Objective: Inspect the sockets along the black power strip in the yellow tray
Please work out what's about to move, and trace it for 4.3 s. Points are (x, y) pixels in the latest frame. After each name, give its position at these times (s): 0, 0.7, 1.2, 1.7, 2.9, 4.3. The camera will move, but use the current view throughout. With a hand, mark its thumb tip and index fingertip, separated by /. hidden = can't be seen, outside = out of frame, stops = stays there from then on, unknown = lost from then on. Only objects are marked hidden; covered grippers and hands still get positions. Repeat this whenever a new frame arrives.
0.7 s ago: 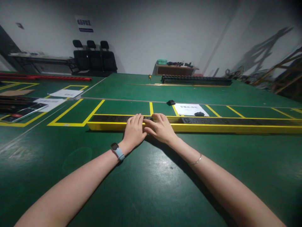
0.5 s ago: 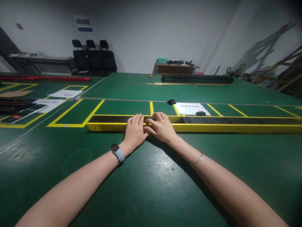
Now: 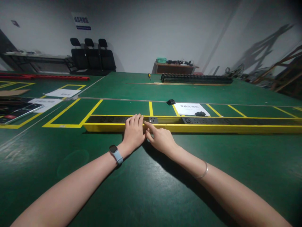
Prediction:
black socket module: (152, 120) (162, 120) (162, 120) (162, 120) hidden (188, 118)
right hand: (148, 131)/(145, 122) (147, 130)/(156, 123) (150, 125)/(152, 118) (147, 128)/(155, 124) unknown

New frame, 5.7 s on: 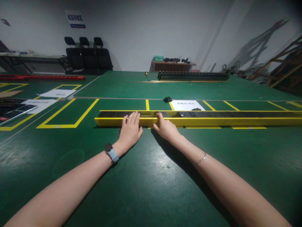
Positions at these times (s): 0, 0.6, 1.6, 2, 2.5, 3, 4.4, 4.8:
black socket module: (163, 115) (176, 115) stops
black socket module: hidden hidden (138, 114) (138, 114) (138, 115) (143, 115) (148, 115) (152, 115)
left hand: (141, 126)/(141, 113) (141, 126)/(141, 113) (135, 126)/(134, 111) (133, 124)/(131, 113) (134, 123)/(132, 113) (134, 124)/(132, 113) stops
right hand: (154, 124)/(157, 116) (158, 125)/(168, 118) (138, 127)/(136, 112) (139, 126)/(137, 114) (139, 124)/(134, 113) (139, 127)/(137, 115) (142, 126)/(144, 116) (144, 126)/(146, 115)

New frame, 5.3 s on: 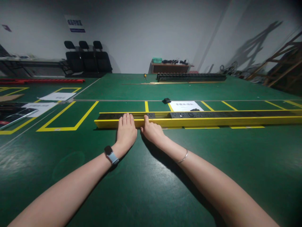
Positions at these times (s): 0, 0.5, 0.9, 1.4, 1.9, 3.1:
black socket module: (151, 116) (156, 116) (158, 116) (162, 115) (167, 115) (167, 115)
left hand: (135, 127)/(132, 114) (135, 127)/(131, 114) (135, 127)/(132, 114) (135, 127)/(131, 114) (135, 127)/(132, 114) (140, 128)/(147, 122)
right hand: (143, 128)/(146, 116) (143, 126)/(151, 117) (145, 125)/(149, 119) (154, 126)/(155, 120) (154, 125)/(157, 119) (140, 127)/(138, 125)

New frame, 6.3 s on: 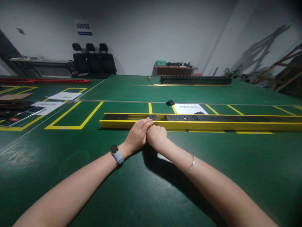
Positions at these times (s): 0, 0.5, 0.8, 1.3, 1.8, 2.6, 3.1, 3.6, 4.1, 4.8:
black socket module: hidden (155, 118) (156, 117) (156, 117) hidden hidden hidden (163, 117) stops
left hand: (146, 130)/(154, 123) (108, 115)/(107, 111) (103, 117)/(102, 115) (104, 117)/(104, 116) (105, 117)/(104, 116) (105, 117)/(104, 115) (106, 117)/(107, 115) (113, 115)/(113, 113) (113, 115)/(113, 113) (127, 117)/(130, 118)

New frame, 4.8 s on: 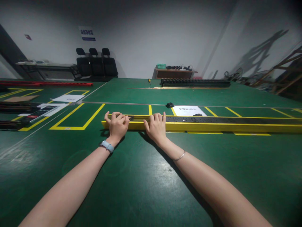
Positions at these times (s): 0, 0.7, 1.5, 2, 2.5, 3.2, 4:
small black plastic block: (198, 115) (198, 115) (198, 115) (197, 115) (168, 112) (125, 114) (99, 116)
left hand: (128, 118)/(130, 119) (110, 114)/(113, 114) (118, 114)/(120, 114) (131, 118)/(133, 117) (135, 120)/(136, 117) (129, 113)/(131, 111) (103, 115)/(103, 112)
right hand: (144, 121)/(149, 120) (135, 129)/(135, 119) (150, 114)/(152, 110) (192, 113)/(201, 117) (164, 113)/(168, 113) (137, 121)/(129, 126) (135, 130)/(129, 131)

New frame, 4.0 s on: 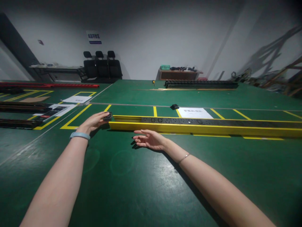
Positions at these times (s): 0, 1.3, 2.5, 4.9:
left hand: (110, 115)/(110, 113) (109, 117)/(110, 115) (111, 117)/(112, 116) (175, 109)/(178, 104)

